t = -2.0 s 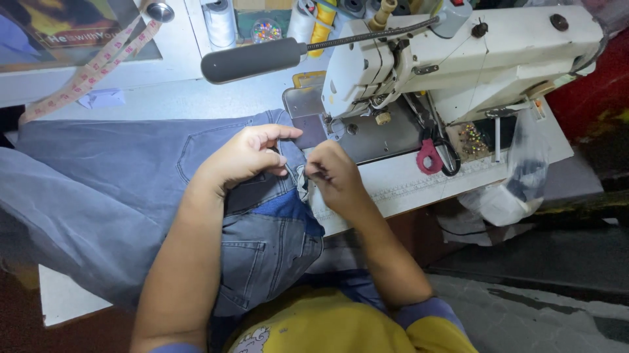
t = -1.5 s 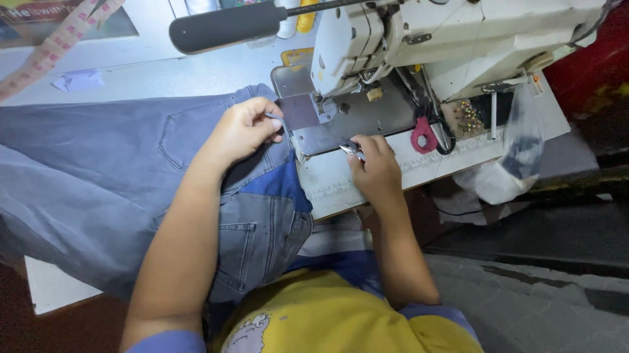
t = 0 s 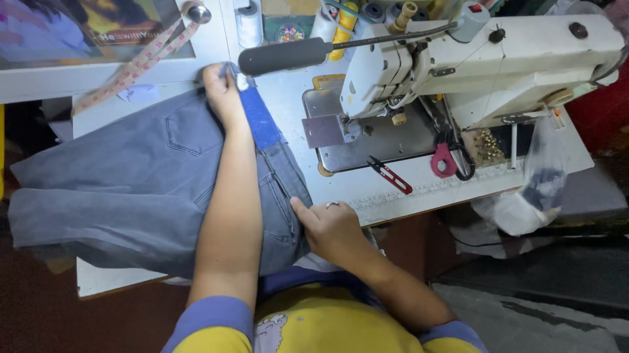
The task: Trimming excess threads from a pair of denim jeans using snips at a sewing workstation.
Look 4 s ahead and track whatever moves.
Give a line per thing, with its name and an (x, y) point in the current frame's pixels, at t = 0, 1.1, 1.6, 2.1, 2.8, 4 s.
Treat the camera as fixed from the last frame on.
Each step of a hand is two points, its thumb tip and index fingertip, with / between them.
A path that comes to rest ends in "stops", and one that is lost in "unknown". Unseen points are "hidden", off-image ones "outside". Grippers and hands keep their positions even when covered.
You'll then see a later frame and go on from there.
grey denim jeans with blue patch: (177, 186) (182, 192) (153, 196) (130, 207) (139, 212) (181, 175)
left hand: (227, 71)/(227, 67) (269, 133)/(280, 119) (241, 124)/(236, 106) (210, 131)/(214, 105) (204, 129)/(205, 107) (334, 289)/(342, 305)
right hand: (312, 219)/(293, 200) (305, 137)/(304, 140) (285, 169)/(284, 140) (300, 88)/(322, 63) (298, 98)/(296, 80) (339, 213)/(328, 190)

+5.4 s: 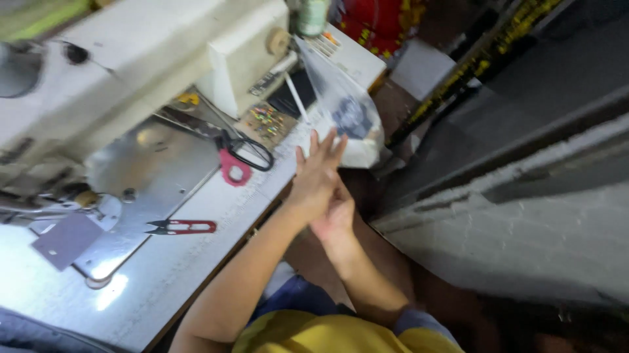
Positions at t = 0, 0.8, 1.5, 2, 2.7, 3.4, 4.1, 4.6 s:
grey denim jeans with blue patch: (34, 338) (34, 338) (34, 338) (34, 338) outside outside outside outside
left hand: (339, 170)/(347, 139) (200, 260)/(196, 256) (188, 264)/(184, 257) (179, 262)/(180, 247) outside outside outside outside
right hand: (335, 169)/(317, 160) (337, 52)/(322, 47) (327, 52)/(334, 56) (327, 54)/(336, 49) unknown

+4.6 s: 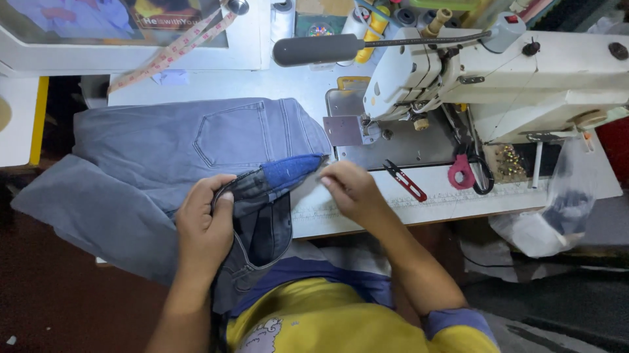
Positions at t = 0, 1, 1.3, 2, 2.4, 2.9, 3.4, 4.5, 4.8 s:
grey denim jeans with blue patch: (167, 186) (201, 177) (201, 173) (195, 172) (193, 174) (194, 168) (194, 169) (202, 163) (201, 163)
left hand: (224, 193)/(234, 176) (305, 124)/(329, 115) (305, 123)/(306, 121) (302, 113)/(290, 113) (291, 123)/(288, 119) (295, 118)/(286, 117) (291, 124)/(288, 116) (321, 127)/(316, 132) (322, 127)/(314, 133)
right hand: (323, 176)/(318, 175) (322, 179)/(321, 155) (336, 184)/(323, 157) (331, 124)/(319, 126) (331, 125)/(320, 126) (325, 132)/(323, 122) (333, 130)/(327, 134) (330, 125)/(327, 121) (329, 126)/(326, 124)

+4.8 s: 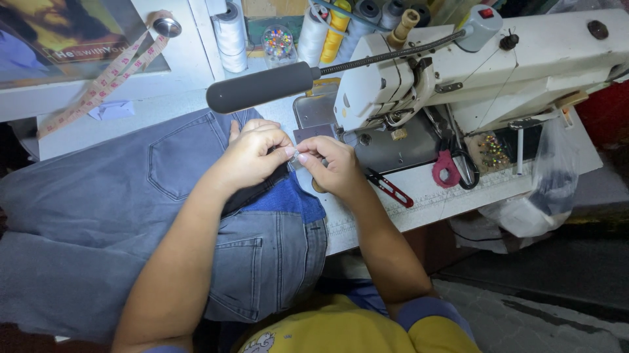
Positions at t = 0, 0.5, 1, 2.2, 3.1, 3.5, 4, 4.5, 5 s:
grey denim jeans with blue patch: (157, 221) (156, 222) (151, 226) (148, 226) (183, 204) (188, 202) (191, 209) stops
left hand: (293, 151)/(285, 158) (289, 157)/(281, 154) (270, 149)/(255, 148) (263, 142)/(256, 142) (312, 137)/(313, 121) (321, 158)/(321, 140) (324, 181)/(321, 152) (326, 193)/(320, 161) (334, 166)/(333, 152)
right hand: (299, 153)/(295, 150) (304, 151)/(301, 156) (295, 168)/(291, 168) (283, 194)/(286, 181) (334, 169)/(337, 165) (337, 168)/(338, 165) (340, 161)/(344, 162) (339, 172)/(341, 176) (374, 161)/(375, 163)

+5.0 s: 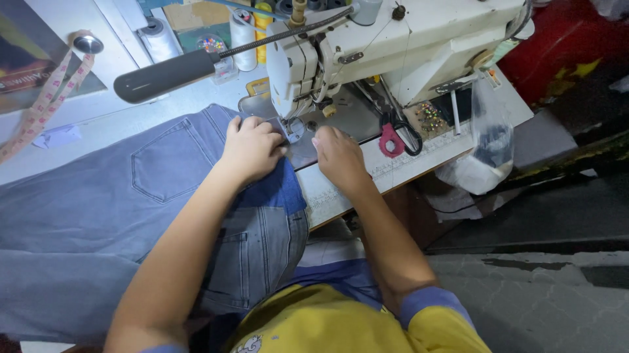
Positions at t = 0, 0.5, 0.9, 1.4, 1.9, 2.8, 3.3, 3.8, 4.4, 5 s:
grey denim jeans with blue patch: (152, 221) (155, 219) (155, 219) (155, 219) (155, 219) (155, 219) (155, 219) (155, 219) (159, 222) (133, 219)
red thread snips: (348, 158) (347, 149) (292, 151) (291, 143) (348, 142) (371, 150) stops
left hand: (285, 154)/(282, 142) (284, 137)/(283, 144) (279, 120)/(282, 125) (288, 130)/(290, 134) (328, 215)/(331, 216) (252, 139)/(262, 122) (244, 130)/(254, 118) (198, 120)/(199, 107) (262, 140)/(265, 123) (181, 120)/(176, 110)
right hand: (318, 142)/(321, 144) (357, 157)/(354, 151) (290, 159)/(293, 152) (292, 149)/(296, 144) (344, 146)/(350, 127) (306, 145)/(294, 136) (307, 138)/(297, 132) (319, 129)/(314, 115) (309, 205)/(284, 193) (299, 226)/(277, 225)

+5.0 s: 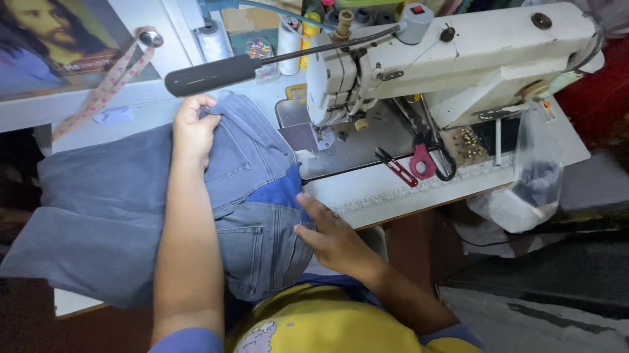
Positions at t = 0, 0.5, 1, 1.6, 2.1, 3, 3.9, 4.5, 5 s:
grey denim jeans with blue patch: (162, 201) (155, 208) (171, 198) (196, 197) (178, 208) (181, 212) (199, 191) (203, 180) (202, 183)
left hand: (219, 115)/(216, 106) (203, 102)/(194, 106) (206, 112)/(201, 106) (207, 114)/(204, 105) (257, 131)/(273, 116) (290, 169)/(285, 165) (308, 138)/(304, 136) (312, 120)/(315, 114) (306, 126)/(293, 112)
right hand: (312, 234)/(291, 230) (312, 239)/(293, 233) (317, 207)/(317, 184) (300, 162)/(297, 149) (301, 158)/(300, 139) (300, 176)/(305, 180) (351, 199)/(328, 183) (352, 190)/(332, 172) (347, 195)/(330, 176)

